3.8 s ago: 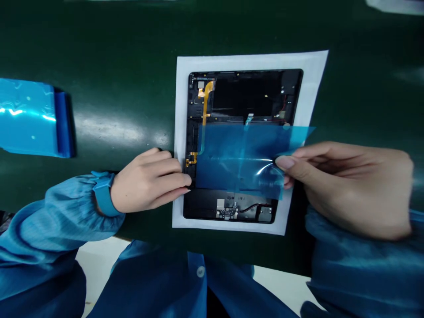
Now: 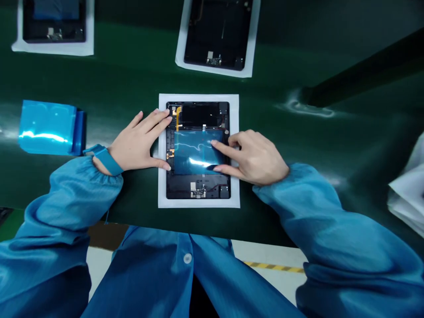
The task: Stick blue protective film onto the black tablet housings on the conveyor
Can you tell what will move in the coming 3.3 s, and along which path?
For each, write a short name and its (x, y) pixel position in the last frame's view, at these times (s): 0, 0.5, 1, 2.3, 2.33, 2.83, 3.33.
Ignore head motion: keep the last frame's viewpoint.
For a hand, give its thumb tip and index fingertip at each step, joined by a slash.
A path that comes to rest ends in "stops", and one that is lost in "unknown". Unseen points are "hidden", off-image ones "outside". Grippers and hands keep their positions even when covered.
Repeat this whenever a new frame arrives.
black tablet housing on white sheet: (198, 150) (198, 149) (202, 154) outside outside hidden hidden
blue protective film: (199, 152) (198, 152) (197, 154) (265, 1) outside outside outside
black tablet housing on white sheet: (219, 30) (219, 30) (219, 30) (160, 10) (157, 15) (173, 152) (192, 163)
blue protective film: hidden hidden hidden hidden hidden (38, 127) (53, 128)
left hand: (171, 171)/(174, 116) (190, 107)/(190, 93) (185, 96)/(182, 102) (129, 22)/(118, 23) (125, 21)/(115, 23) (94, 137)/(80, 133) (51, 126)/(48, 135)
right hand: (216, 170)/(214, 143) (239, 164)/(241, 150) (229, 160)/(232, 146) (250, 37)/(250, 40) (240, 40)/(238, 49) (202, 151)/(199, 155) (222, 156)/(229, 146)

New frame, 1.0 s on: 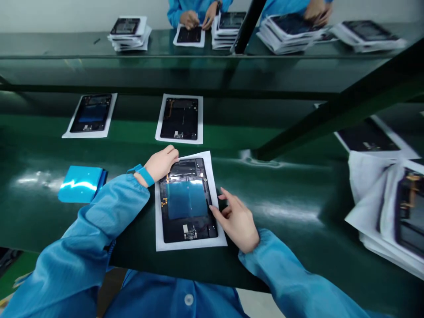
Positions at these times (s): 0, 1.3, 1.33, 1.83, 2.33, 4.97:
black tablet housing on white sheet: (187, 200) (214, 116) (214, 116) (196, 130) stops
blue protective film: (187, 199) (213, 117) (213, 117) (196, 131) stops
black tablet housing on white sheet: (180, 118) (161, 117) (159, 119) (169, 195) (186, 202) (178, 197)
blue protective film: hidden hidden hidden (80, 182) (88, 182) (177, 219)
left hand: (177, 158)/(176, 161) (144, 120)/(138, 120) (142, 120)/(136, 121) (113, 187)/(104, 184) (87, 180)/(83, 187) unknown
right hand: (213, 203)/(216, 191) (213, 126)/(215, 126) (207, 128)/(208, 130) (188, 197)/(189, 199) (206, 200)/(212, 191) (185, 223)/(181, 212)

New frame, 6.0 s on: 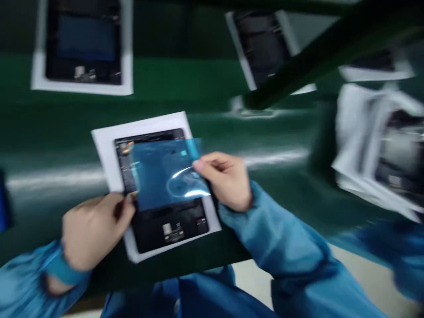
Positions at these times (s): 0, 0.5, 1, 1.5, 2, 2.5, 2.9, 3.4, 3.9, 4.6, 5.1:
black tablet housing on white sheet: (156, 186) (166, 185) (164, 177) (167, 176) (166, 176) (167, 177) (167, 181) (167, 184) (167, 184) (167, 187) (166, 191)
blue protective film: (169, 172) (180, 183) (180, 187) (181, 186) (179, 187) (178, 189) (179, 188) (176, 189) (174, 189) (173, 188) (164, 193)
right hand: (193, 164)/(194, 166) (195, 176)/(197, 174) (192, 185)/(197, 184) (194, 185)/(197, 184) (192, 185)/(196, 186) (190, 185)/(195, 185) (191, 186)/(195, 182) (190, 186)/(194, 182) (188, 188)/(191, 178) (203, 171)/(203, 174) (153, 208)/(146, 183)

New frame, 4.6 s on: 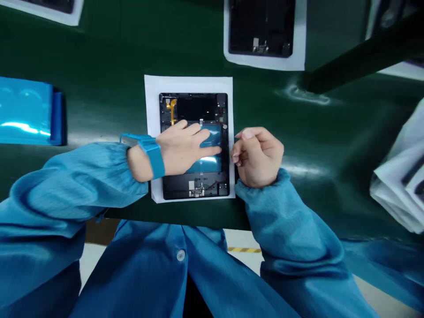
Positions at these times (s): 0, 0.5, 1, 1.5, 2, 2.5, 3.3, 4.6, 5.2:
black tablet housing on white sheet: (195, 147) (195, 149) (195, 150) (195, 151) (197, 155) (199, 159) (237, 27) hidden hidden
blue protective film: (201, 148) (190, 165) (192, 165) (201, 168) (213, 169) (221, 181) (258, 18) hidden hidden
black tablet housing on white sheet: (262, 25) (262, 25) (262, 25) (262, 25) (262, 25) (262, 25) hidden hidden (181, 140)
left hand: (198, 148)/(218, 149) (166, 175)/(165, 114) unknown
right hand: (244, 129)/(237, 138) (180, 160)/(176, 139) (182, 165)/(185, 137) (188, 171)/(187, 145) (203, 154)/(206, 128) (214, 173)/(211, 154) (262, 62)/(240, 80) (206, 50)/(183, 82) (206, 142)/(200, 140)

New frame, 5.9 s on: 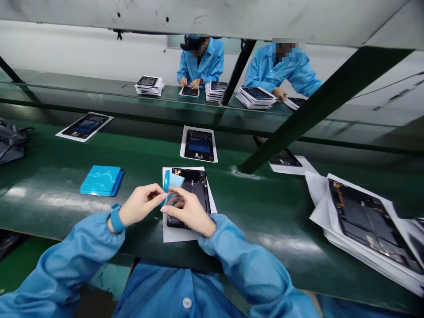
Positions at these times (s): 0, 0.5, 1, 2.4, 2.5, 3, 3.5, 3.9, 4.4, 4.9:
blue protective film: (170, 186) (165, 190) (107, 154) (183, 212) (187, 205) (198, 197) (201, 202) stops
pale blue film backing sheet: (176, 181) (165, 190) (97, 285) hidden hidden hidden hidden hidden hidden hidden
left hand: (164, 194)/(160, 199) (166, 204)/(161, 209) (104, 160)/(103, 165) (174, 202)/(173, 199) (172, 195)/(169, 190) (176, 216)/(170, 216) (175, 218)/(173, 215) stops
right hand: (162, 207)/(164, 190) (171, 209)/(170, 205) (125, 276)/(131, 272) (191, 212)/(192, 211) (197, 205)/(201, 208) (204, 198)/(212, 199) (207, 201)/(214, 203) (204, 199)/(214, 204) (205, 200)/(214, 204) (208, 204)/(213, 203)

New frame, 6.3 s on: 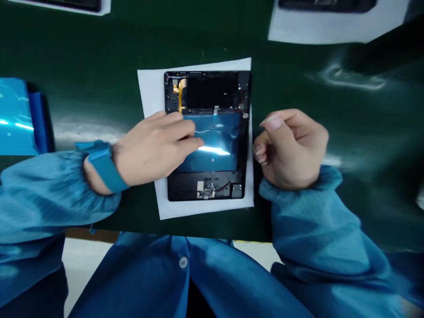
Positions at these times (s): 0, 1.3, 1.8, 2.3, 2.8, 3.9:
black tablet housing on white sheet: (207, 136) (211, 138) (210, 137) (208, 139) (194, 140) outside
blue protective film: (209, 142) (208, 139) (209, 137) (205, 134) (194, 130) outside
left hand: (188, 148)/(196, 144) (180, 169)/(177, 94) (179, 166)/(174, 91) (174, 159)/(167, 89) (211, 51)/(191, 56) outside
right hand: (266, 117)/(265, 127) (195, 162)/(197, 125) (223, 152)/(222, 120) (226, 181)/(219, 151) (208, 160)/(208, 133) outside

